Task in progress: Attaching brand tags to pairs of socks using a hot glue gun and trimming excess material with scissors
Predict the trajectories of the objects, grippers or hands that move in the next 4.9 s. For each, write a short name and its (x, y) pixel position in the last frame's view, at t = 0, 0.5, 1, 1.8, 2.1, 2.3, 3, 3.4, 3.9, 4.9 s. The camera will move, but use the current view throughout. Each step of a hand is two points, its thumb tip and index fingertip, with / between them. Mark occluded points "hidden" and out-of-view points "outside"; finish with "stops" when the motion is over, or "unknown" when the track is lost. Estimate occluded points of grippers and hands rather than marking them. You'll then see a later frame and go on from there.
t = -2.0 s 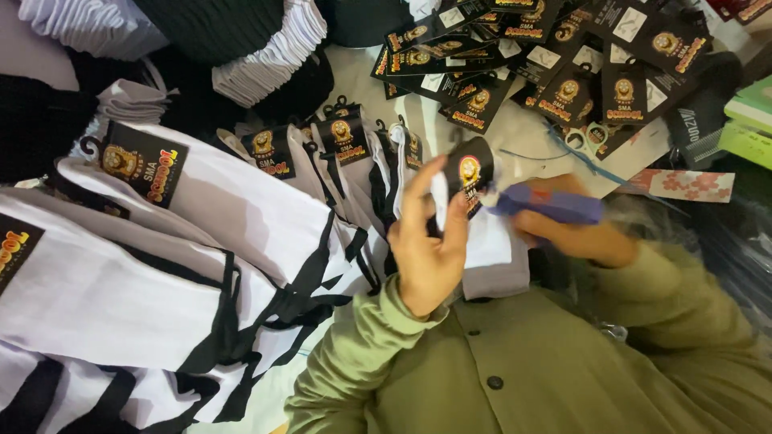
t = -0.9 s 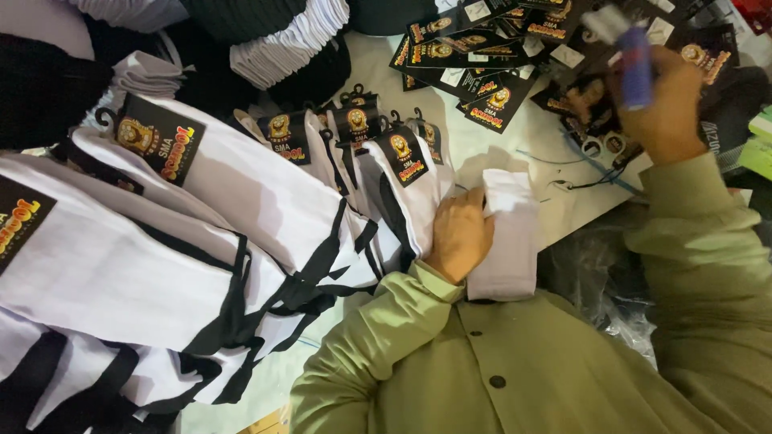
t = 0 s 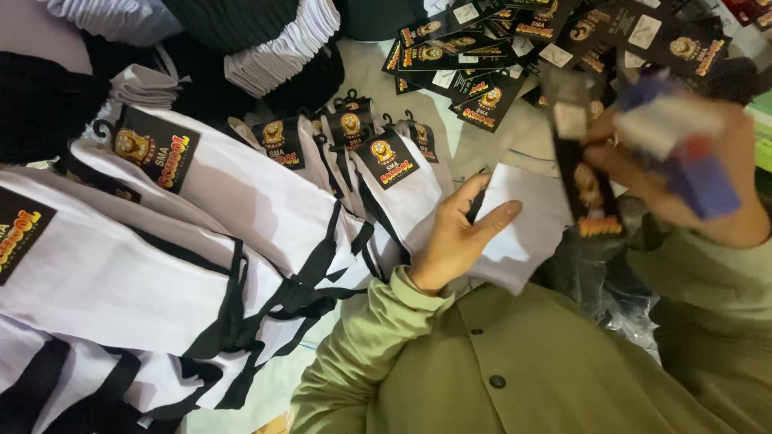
purple tagging gun: (682, 151) (599, 180) (569, 196) (533, 213) (549, 205) (544, 214) (525, 215) (622, 158) (549, 126) (567, 143)
white sock pair: (519, 227) (510, 228) (475, 210) (472, 199) (479, 197) (477, 199) (466, 219) (433, 213) (421, 207) (422, 193)
black brand tag: (581, 163) (532, 204) (477, 164) (475, 150) (490, 150) (475, 163) (465, 184) (403, 158) (397, 145) (387, 148)
left hand: (516, 202)/(498, 201) (514, 228)/(504, 184) (458, 188)/(453, 175) (455, 180)/(444, 159) (473, 203)/(452, 168) (491, 202)/(496, 185) (474, 217)/(484, 192) (390, 186)/(365, 157) (415, 192)/(390, 157) (439, 205)/(431, 167)
right hand: (591, 156)/(597, 128) (541, 203)/(540, 155) (519, 189)/(545, 171) (499, 205)/(514, 210) (506, 201)/(525, 213) (501, 225)/(520, 219) (514, 198)/(503, 228) (569, 170)/(590, 176) (577, 118)/(576, 100) (402, 24)/outside

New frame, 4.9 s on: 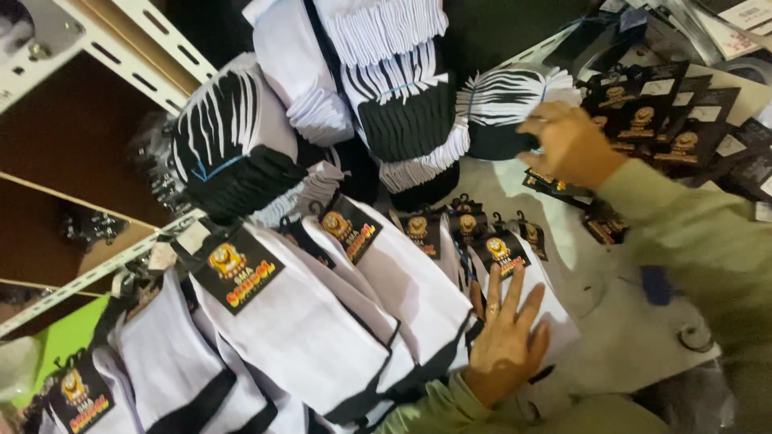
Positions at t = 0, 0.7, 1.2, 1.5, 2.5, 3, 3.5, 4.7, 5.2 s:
tied black and white sock bundle: (513, 111) (629, 66) outside outside hidden outside stops
tied white and black sock bundle: (380, 27) (380, 27) (380, 27) (380, 27) (453, 29) hidden hidden outside outside
right hand: (519, 158)/(522, 130) (642, 142)/(642, 87) outside outside (516, 71)/(516, 44) unknown

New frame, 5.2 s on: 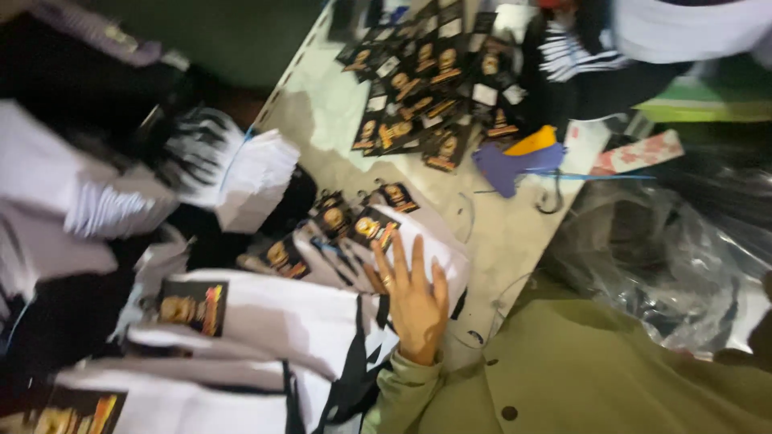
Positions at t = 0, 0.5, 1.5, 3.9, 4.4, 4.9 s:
small pale-handled scissors: hidden hidden (566, 177) outside (711, 217) (539, 318)
bundle of white black-soled socks: hidden hidden hidden outside (755, 147) (482, 258)
left hand: (434, 264)/(419, 238) (440, 275)/(418, 244) (448, 275)/(441, 244) (456, 271)/(445, 240) (452, 265)/(430, 233) (466, 260)/(442, 230)

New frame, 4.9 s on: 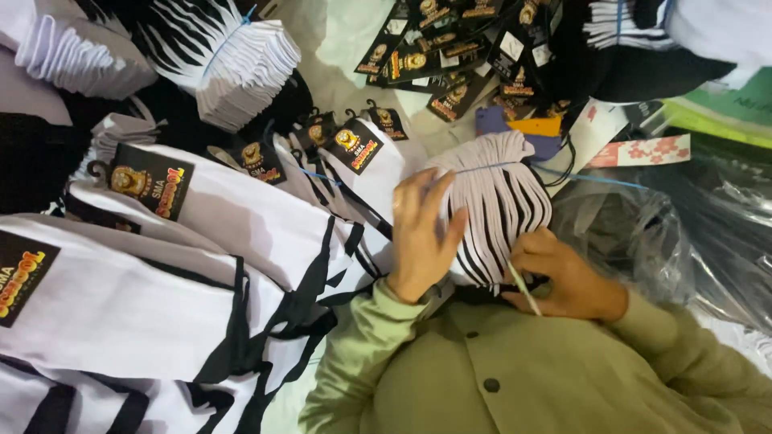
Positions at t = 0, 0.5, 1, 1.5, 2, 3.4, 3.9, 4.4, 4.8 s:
small pale-handled scissors: (521, 286) (506, 218) (487, 197) (475, 187) (569, 232) (664, 207) (542, 83) (511, 98) (511, 98)
bundle of white black-soled socks: (489, 211) (499, 233) (491, 226) (482, 212) (482, 201) (505, 202) (512, 204) (496, 223) (474, 240)
left hand: (467, 213)/(452, 177) (489, 207)/(470, 200) (477, 208)/(459, 204) (468, 205)/(448, 206) (529, 279)/(520, 261) (500, 260)/(496, 271) (456, 252)/(447, 263) (459, 263)/(453, 245) (475, 269)/(465, 237)
right hand: (500, 303)/(508, 287) (494, 234)/(526, 243) (472, 219)/(516, 239) (467, 210)/(498, 224) (583, 270)/(590, 248) (654, 226)/(674, 230) (554, 106)/(553, 87) (539, 213)/(532, 190) (513, 216)/(487, 207)

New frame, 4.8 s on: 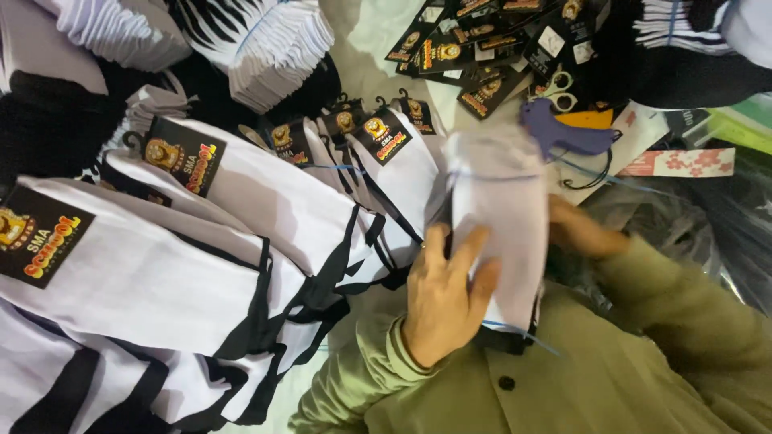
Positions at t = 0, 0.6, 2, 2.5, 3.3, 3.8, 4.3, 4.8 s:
purple tagging gun: (567, 128) (538, 126) outside (571, 150) (557, 164) (517, 185) (522, 171) (530, 168)
bundle of white black-soled socks: (497, 235) (495, 230) (494, 267) stops
white sock pair with black soles: hidden hidden (488, 188) (480, 210) (457, 206) (444, 193) (456, 193) (463, 200)
black brand tag: hidden hidden outside (506, 176) (440, 139) (414, 128) (443, 115) (434, 141)
left hand: (496, 264)/(489, 231) (482, 203)/(456, 187) (478, 206)/(461, 199) (469, 190)/(466, 158) (431, 172)/(414, 152) (411, 166)/(397, 152) (455, 187)/(411, 148) (463, 177)/(468, 155)
right hand: (536, 215)/(510, 204) (561, 164)/(551, 116) outside (534, 143)/(508, 118) (512, 181)/(522, 143) (489, 199)/(494, 178) (487, 179)/(490, 168) (505, 169)/(495, 210)

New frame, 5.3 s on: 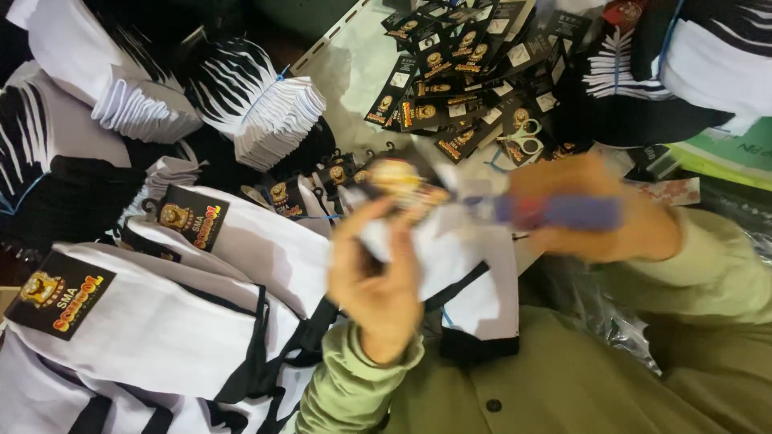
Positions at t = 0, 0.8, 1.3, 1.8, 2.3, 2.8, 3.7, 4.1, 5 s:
purple tagging gun: (549, 211) (477, 100) (491, 58) (540, 40) (502, 165) (520, 149) (485, 220) (496, 227) (687, 158)
bundle of white black-soled socks: (480, 289) (476, 270) (475, 276) (462, 279) (455, 329) stops
white sock pair with black soles: (428, 235) (364, 251) stops
black brand tag: (404, 183) (386, 195) stops
white sock pair with black soles: hidden (480, 255) (481, 256) (472, 253) (470, 262) (467, 260) (437, 244) (432, 247) (374, 250)
black brand tag: hidden hidden (493, 105) (500, 123) (471, 198) (478, 210) (422, 185) (411, 190) (344, 190)
left hand: (371, 223)/(360, 208) (473, 238)/(449, 227) (483, 250)/(464, 230) (464, 238)/(448, 224) (455, 224)/(435, 186) (455, 234)/(411, 197) (413, 221)/(394, 204) (435, 228)/(431, 216) (337, 218)/(303, 183)
right hand: (542, 231)/(535, 220) (491, 115)/(492, 97) (483, 92)/(487, 82) (525, 49)/(548, 27) (465, 192)/(460, 162) (470, 218)/(461, 157) (457, 227)/(462, 220) (463, 241)/(478, 237) (658, 194)/(637, 205)

